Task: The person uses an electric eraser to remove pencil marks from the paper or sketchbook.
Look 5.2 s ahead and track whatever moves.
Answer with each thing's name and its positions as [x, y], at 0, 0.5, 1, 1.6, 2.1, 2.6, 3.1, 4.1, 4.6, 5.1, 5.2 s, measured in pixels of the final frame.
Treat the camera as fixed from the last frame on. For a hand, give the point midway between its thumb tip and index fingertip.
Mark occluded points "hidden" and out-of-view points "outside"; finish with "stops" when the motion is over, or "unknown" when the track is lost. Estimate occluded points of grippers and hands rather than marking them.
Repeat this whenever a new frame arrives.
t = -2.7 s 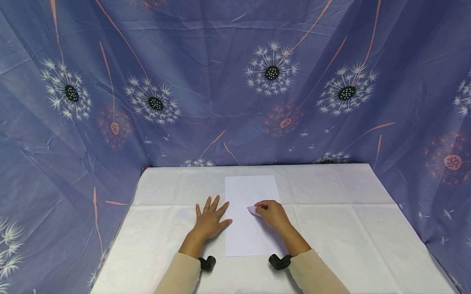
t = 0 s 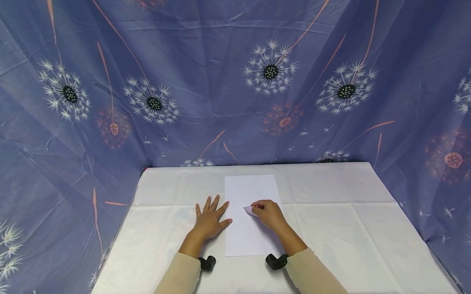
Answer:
small lilac electric eraser: [249, 211] [248, 211] [246, 211] [244, 210] [242, 211] [240, 209] [241, 209] [244, 210] [242, 210] stops
right hand: [256, 209] [254, 209] [252, 209] [250, 209] [248, 209] [246, 207] [246, 208] [250, 209] [248, 209] stops

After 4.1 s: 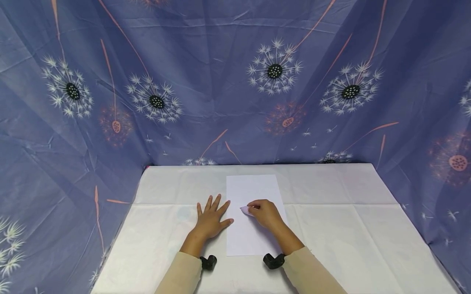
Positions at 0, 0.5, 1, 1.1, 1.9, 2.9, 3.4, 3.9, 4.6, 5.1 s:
small lilac electric eraser: [246, 210] [244, 210] [242, 208] [242, 208] [246, 204] [245, 205] [249, 202] [247, 204] [252, 200] [255, 200]
right hand: [251, 209] [250, 209] [248, 207] [248, 207] [251, 203] [251, 203] [255, 201] [253, 202] [258, 199] [261, 198]

